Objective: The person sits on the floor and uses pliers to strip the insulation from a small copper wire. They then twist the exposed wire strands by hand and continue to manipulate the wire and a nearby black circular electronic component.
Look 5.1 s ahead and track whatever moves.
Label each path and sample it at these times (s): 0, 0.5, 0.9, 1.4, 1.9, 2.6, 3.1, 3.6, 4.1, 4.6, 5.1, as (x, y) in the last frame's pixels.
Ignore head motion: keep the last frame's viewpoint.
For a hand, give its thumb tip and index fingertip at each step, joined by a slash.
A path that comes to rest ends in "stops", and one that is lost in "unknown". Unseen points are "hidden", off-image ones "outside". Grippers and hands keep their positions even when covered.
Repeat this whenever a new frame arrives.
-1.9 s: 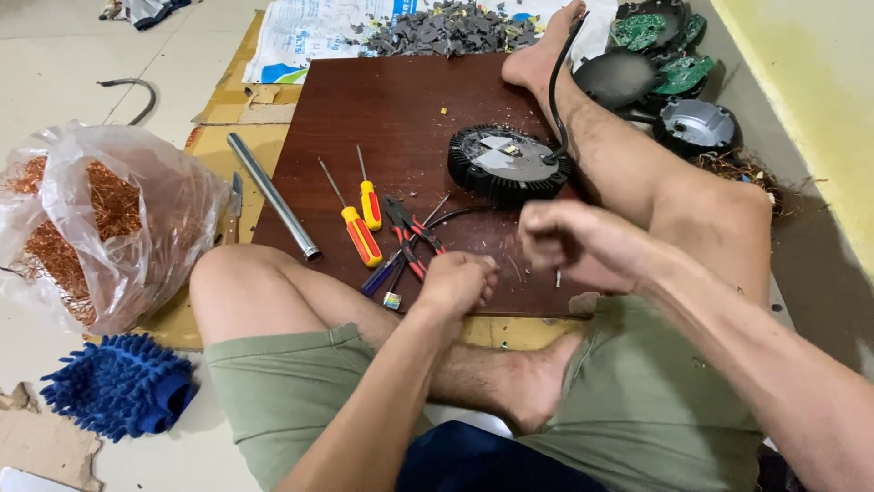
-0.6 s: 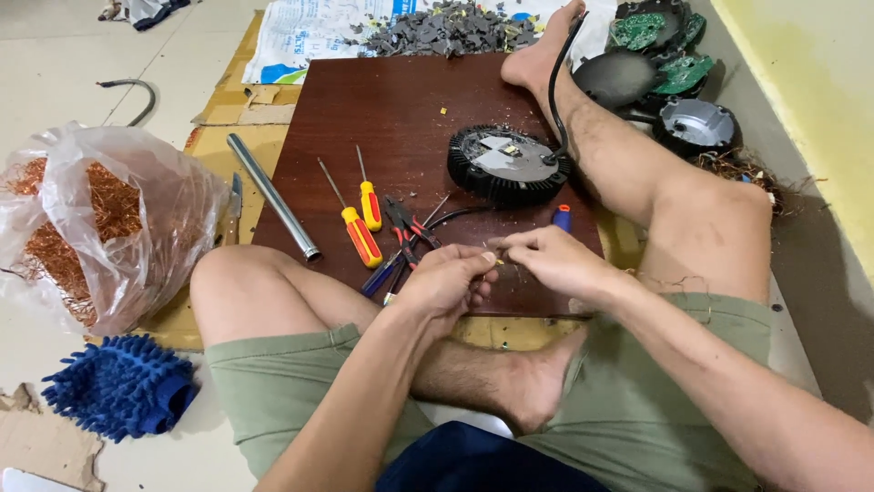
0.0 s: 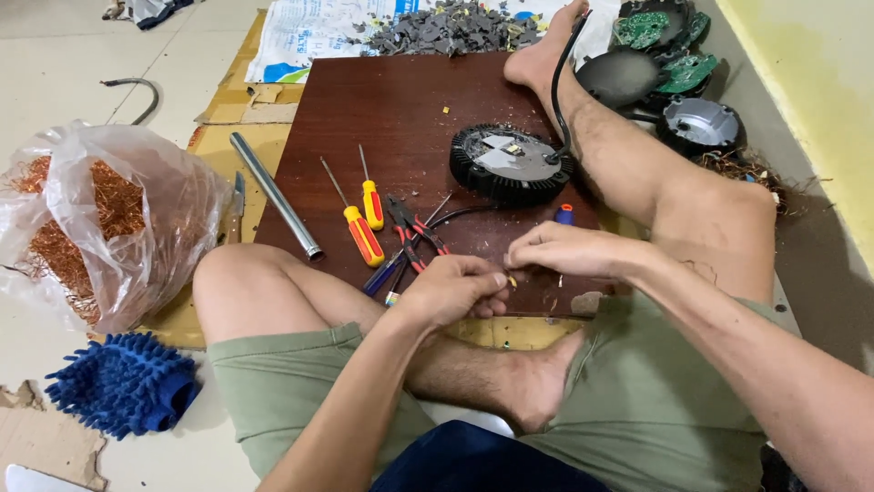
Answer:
thin copper wire strand: (690, 265) (670, 247) (677, 241) (669, 252) (502, 259) (690, 274) (683, 259) (679, 286) (693, 307) (691, 311) (702, 335)
small yellow coil bobbin: (511, 282) (495, 252) (502, 265) (501, 263) (499, 261) (505, 278) (507, 286) (507, 276) (511, 288) (505, 269) (502, 280)
left hand: (504, 281)/(507, 279) (485, 243)/(489, 252) (498, 260)/(500, 261) (496, 295)/(501, 298) (492, 257)/(496, 255) (502, 280)/(501, 272) (501, 288)/(505, 298) (506, 276)/(509, 284) (502, 293)/(505, 296) (503, 270)/(505, 275) (496, 271)/(497, 275)
right hand: (508, 260)/(518, 276) (511, 264)/(518, 271) (515, 260)/(517, 257) (511, 295)/(518, 286) (502, 271)/(505, 299) (513, 272)/(526, 296) (516, 273)/(528, 291) (514, 268)/(539, 290) (516, 284)/(515, 289) (516, 260)/(530, 283) (533, 295)/(506, 290)

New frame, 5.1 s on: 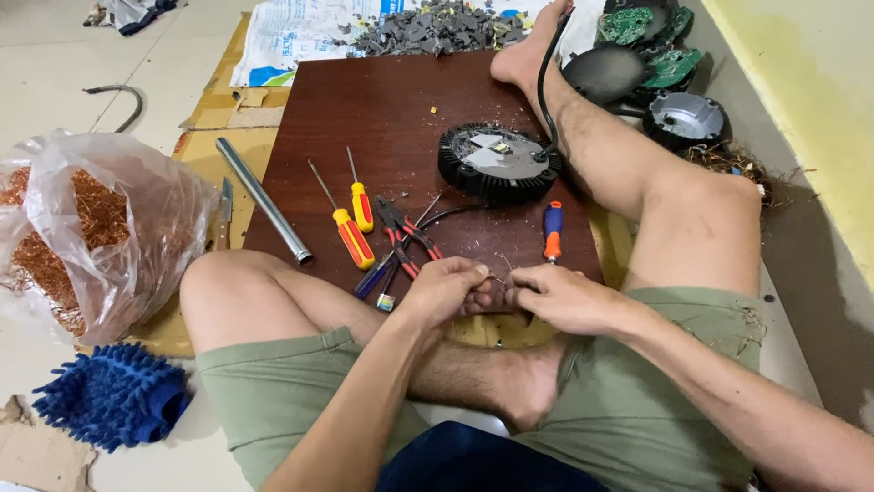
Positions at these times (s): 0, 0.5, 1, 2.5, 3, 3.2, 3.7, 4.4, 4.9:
thin copper wire strand: (690, 328) (659, 316) (577, 216) (647, 296) (706, 290) (704, 278) (704, 278) (690, 284) (694, 315)
small yellow coil bobbin: (492, 279) (492, 290) hidden (496, 261) (496, 277) (491, 282) (499, 276) (513, 282) (511, 283)
left hand: (486, 270)/(487, 273) (492, 286)/(488, 288) (458, 275)/(453, 261) (498, 272)/(503, 279) (495, 289)/(501, 270) (497, 295)/(499, 287) (496, 264)/(498, 284) (505, 292)/(504, 284) (506, 294)/(509, 310)
right hand: (523, 293)/(495, 289) (513, 304)/(504, 297) (531, 255)/(540, 256) (515, 278)/(510, 268) (496, 280)/(511, 307) (504, 287)/(516, 298) (499, 264)/(509, 277) (510, 270)/(520, 280) (514, 268)/(520, 287)

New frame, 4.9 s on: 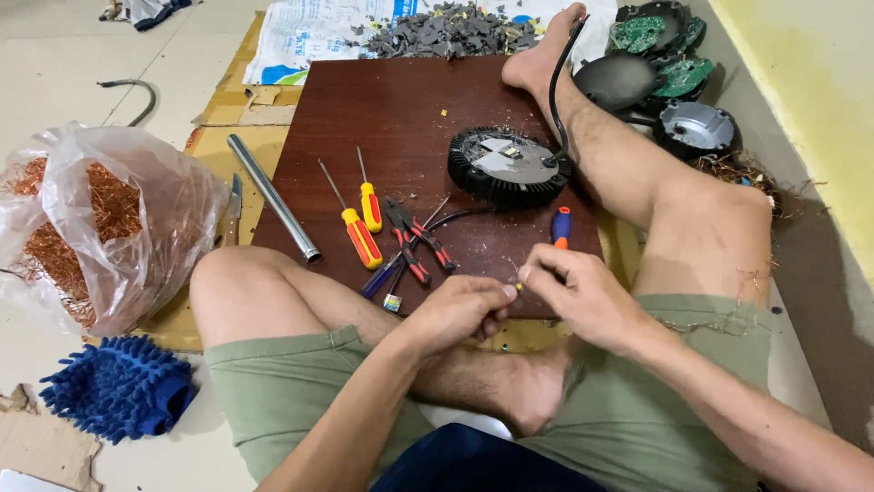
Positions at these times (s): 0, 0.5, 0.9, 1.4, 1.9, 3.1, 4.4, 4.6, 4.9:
thin copper wire strand: (703, 323) (694, 331) (724, 355) (725, 359) (724, 359) (736, 364) (752, 363) (553, 275) (563, 230)
small yellow coil bobbin: (519, 286) (512, 271) (507, 288) (486, 276) (486, 293) (478, 267) (451, 221) (418, 229) (432, 269)
left hand: (513, 297)/(516, 313) (508, 273)/(512, 269) (504, 274)/(513, 299) (503, 281)/(494, 280) (484, 307)/(482, 301) (475, 269)/(473, 268) (445, 231)/(450, 231) (420, 233)/(417, 233) (431, 271)/(432, 272)
right hand: (524, 271)/(529, 290) (519, 263)/(521, 278) (522, 258)/(522, 279) (518, 268)/(516, 285) (507, 264)/(505, 283) (511, 292)/(505, 318) (523, 305)/(516, 296) (533, 287)/(525, 279) (564, 221)/(556, 240)

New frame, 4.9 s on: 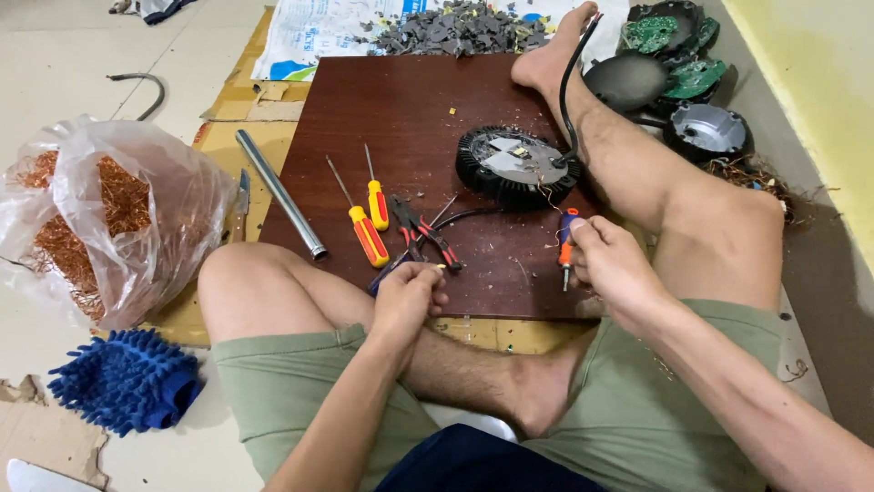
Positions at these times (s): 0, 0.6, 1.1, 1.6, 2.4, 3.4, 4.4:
thin copper wire strand: (574, 232) (713, 356) outside hidden hidden hidden hidden
small yellow coil bobbin: (440, 269) hidden hidden hidden (559, 289) hidden hidden
red and black pliers: (421, 232) (421, 232) (421, 232) (421, 232) (421, 232) (421, 232) (378, 212)
long dark blue screwdriver: (388, 271) (388, 271) (388, 271) (388, 271) (388, 271) (388, 271) (342, 262)
black round finned housing with cable: (516, 165) (516, 165) (516, 165) (516, 165) (516, 165) (520, 165) (523, 192)
left hand: (439, 271)/(440, 272) (434, 291)/(453, 290) (438, 295)/(458, 293) (441, 293)/(459, 295) (555, 297)/(550, 277) (455, 297)/(445, 290) (413, 265)/(387, 239)
right hand: (575, 224)/(566, 243) (684, 162)/(683, 194) outside/(561, 51) (569, 17)/(580, 35) (580, 259)/(572, 258) (559, 171)/(573, 199) (550, 195)/(568, 211)

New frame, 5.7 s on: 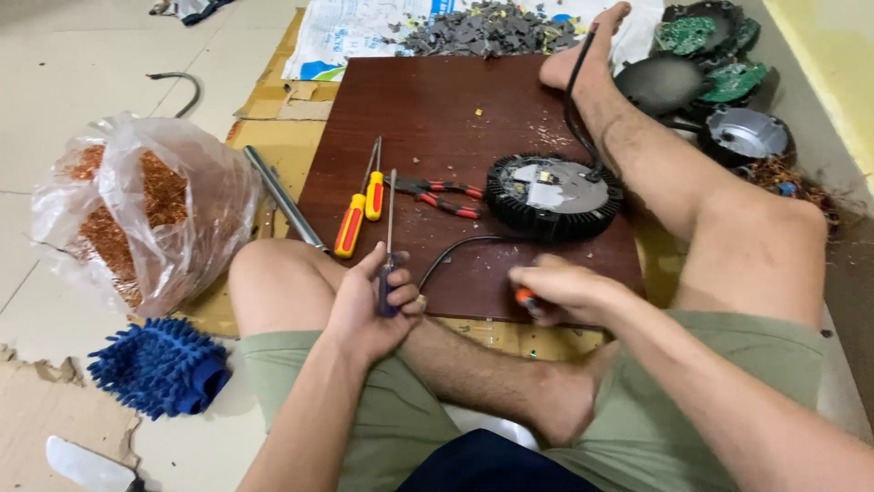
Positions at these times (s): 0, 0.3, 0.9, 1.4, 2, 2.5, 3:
red and black pliers: (437, 193) (431, 193) (401, 205) stops
blue and orange screwdriver: (526, 295) (363, 216) stops
long dark blue screwdriver: (388, 273) (393, 281) (397, 286) (415, 284) (487, 250) (513, 255) (429, 259)
left hand: (387, 243)/(408, 258) (388, 244)/(408, 263) (395, 248)/(411, 269) (420, 259)/(433, 272) (482, 290)/(470, 274) (515, 294)/(501, 279) (513, 306)/(502, 294)
right hand: (510, 276)/(522, 287) (439, 224)/(447, 221) (440, 214)/(446, 201) (527, 193)/(518, 243) (499, 225)/(504, 221) (553, 203)/(547, 199) (528, 292)/(521, 284)

